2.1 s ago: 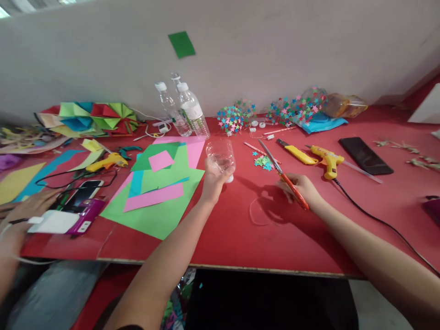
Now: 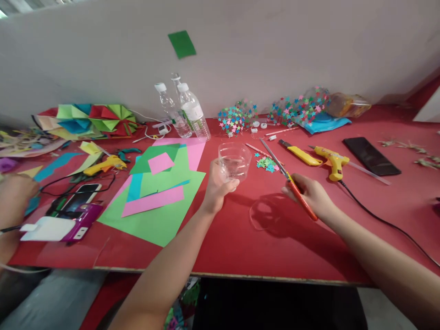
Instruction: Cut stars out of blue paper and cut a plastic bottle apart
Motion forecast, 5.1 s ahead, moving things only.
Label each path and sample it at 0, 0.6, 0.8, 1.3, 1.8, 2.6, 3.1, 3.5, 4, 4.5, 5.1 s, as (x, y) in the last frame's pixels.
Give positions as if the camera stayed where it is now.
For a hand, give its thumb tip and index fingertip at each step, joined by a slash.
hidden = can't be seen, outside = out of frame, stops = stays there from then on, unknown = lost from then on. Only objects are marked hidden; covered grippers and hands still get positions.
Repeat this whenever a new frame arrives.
clear plastic bottle top with white cap: (234, 162) (242, 172) (243, 174) (245, 175) (243, 174) (236, 175) (236, 179) (236, 179) (241, 182) (239, 183) (243, 190)
scissors with red and yellow handles: (289, 180) (287, 182) (286, 183) (286, 184) (287, 183) (285, 186) stops
left hand: (239, 181)/(230, 161) (243, 190)/(235, 160) (243, 192)/(237, 161) (245, 194)/(239, 162) (245, 193)/(240, 161) (217, 185)/(234, 167) (214, 183)/(236, 173) (213, 181)/(236, 174) (218, 181)/(242, 178) (218, 181)/(243, 181) (219, 182)/(246, 185)
right hand: (278, 188)/(293, 192) (284, 189)/(292, 189) (284, 189)/(292, 189) (284, 191)/(292, 193) (286, 190)/(295, 193) (287, 189)/(294, 193) (286, 191)/(293, 192) (286, 192)/(294, 193) (284, 194)/(292, 193) (285, 192)/(293, 194) (283, 196)/(293, 194)

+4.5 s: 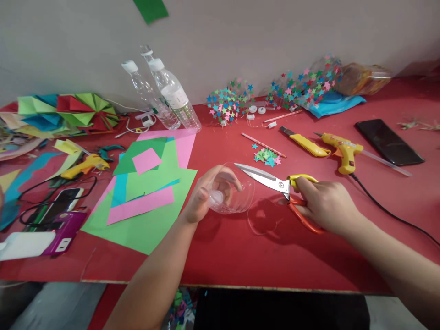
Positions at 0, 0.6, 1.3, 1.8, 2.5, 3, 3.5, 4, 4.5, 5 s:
clear plastic bottle top with white cap: (231, 190) (236, 197) (232, 197) (222, 168) (229, 169) (228, 164) (229, 169) (260, 182) (236, 166) (227, 169)
scissors with red and yellow handles: (287, 187) (287, 188) (286, 188) (289, 177) (290, 179) (292, 173) (292, 175) (295, 171) (295, 174) (288, 176)
left hand: (200, 193)/(237, 184) (204, 193)/(241, 188) (199, 185)/(240, 189) (205, 166)/(234, 162) (244, 189)/(227, 163) (233, 180)/(227, 158) (234, 173)/(224, 164) (267, 203)/(251, 174) (244, 177)/(230, 165) (241, 182)/(225, 164)
right hand: (288, 194)/(298, 193) (286, 198)/(298, 193) (288, 195)/(298, 193) (282, 185)/(303, 189) (277, 191)/(295, 193) (282, 183)/(303, 186) (280, 184)/(301, 190) (281, 188)/(286, 190) (284, 185)/(291, 187) (278, 189)/(289, 191)

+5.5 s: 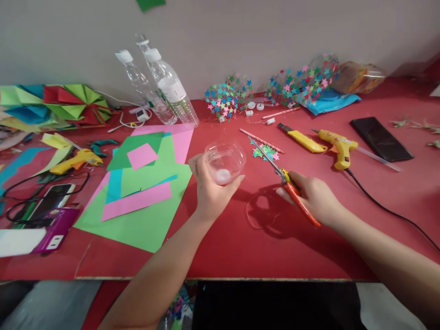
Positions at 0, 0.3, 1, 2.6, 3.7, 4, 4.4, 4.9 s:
clear plastic bottle top with white cap: (225, 162) (231, 164) (265, 189) hidden (208, 134) stops
scissors with red and yellow handles: (284, 177) (281, 178) (293, 163) hidden (266, 193) stops
left hand: (240, 176)/(215, 150) (240, 177)/(219, 151) (265, 201)/(260, 168) (233, 207)/(241, 186) (218, 146)/(215, 150) stops
right hand: (274, 187)/(293, 192) (278, 186)/(289, 188) (282, 180)/(286, 191) unknown

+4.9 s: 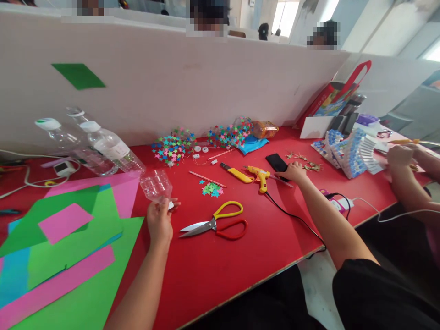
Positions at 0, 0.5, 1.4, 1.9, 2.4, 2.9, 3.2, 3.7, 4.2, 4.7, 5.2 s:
black smartphone: (279, 166) (279, 166) (279, 168) (277, 168) (281, 169) (283, 170) (282, 171) (283, 171) (282, 171) (288, 174) (294, 182)

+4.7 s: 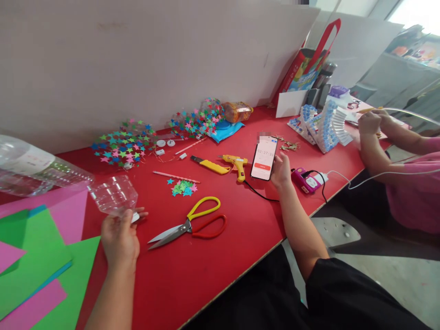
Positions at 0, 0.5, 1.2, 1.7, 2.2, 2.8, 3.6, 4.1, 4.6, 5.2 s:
black smartphone: (264, 158) (271, 165) (270, 168) (262, 182) stops
right hand: (279, 149)/(269, 154) (284, 147)/(276, 151) (282, 150)/(277, 154) (267, 160)/(264, 167) (258, 169)/(257, 165) (279, 189)/(271, 185) (271, 196)/(269, 189) (276, 200)/(270, 198) (266, 196)/(273, 184) (261, 198)/(270, 174)

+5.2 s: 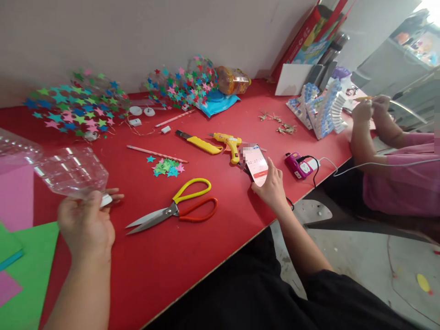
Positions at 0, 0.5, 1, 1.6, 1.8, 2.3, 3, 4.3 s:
clear plastic bottle top with white cap: (74, 173) (73, 174) (73, 173) (74, 172) (79, 172) (86, 172) (89, 174) (141, 177)
black smartphone: (256, 165) (259, 161) (269, 137) (253, 125) (255, 129) stops
left hand: (107, 193)/(94, 191) (106, 193)/(94, 191) (106, 191)/(94, 191) (105, 189)/(93, 189) (105, 188)/(95, 188) (101, 188)/(97, 187) (108, 192)/(99, 188) (132, 200)/(124, 192)
right hand: (254, 182)/(266, 157) (259, 178)/(265, 154) (267, 151)/(277, 129) (254, 138)/(260, 118) (251, 136)/(255, 118) (188, 205)/(176, 204) (196, 210)/(179, 203) unknown

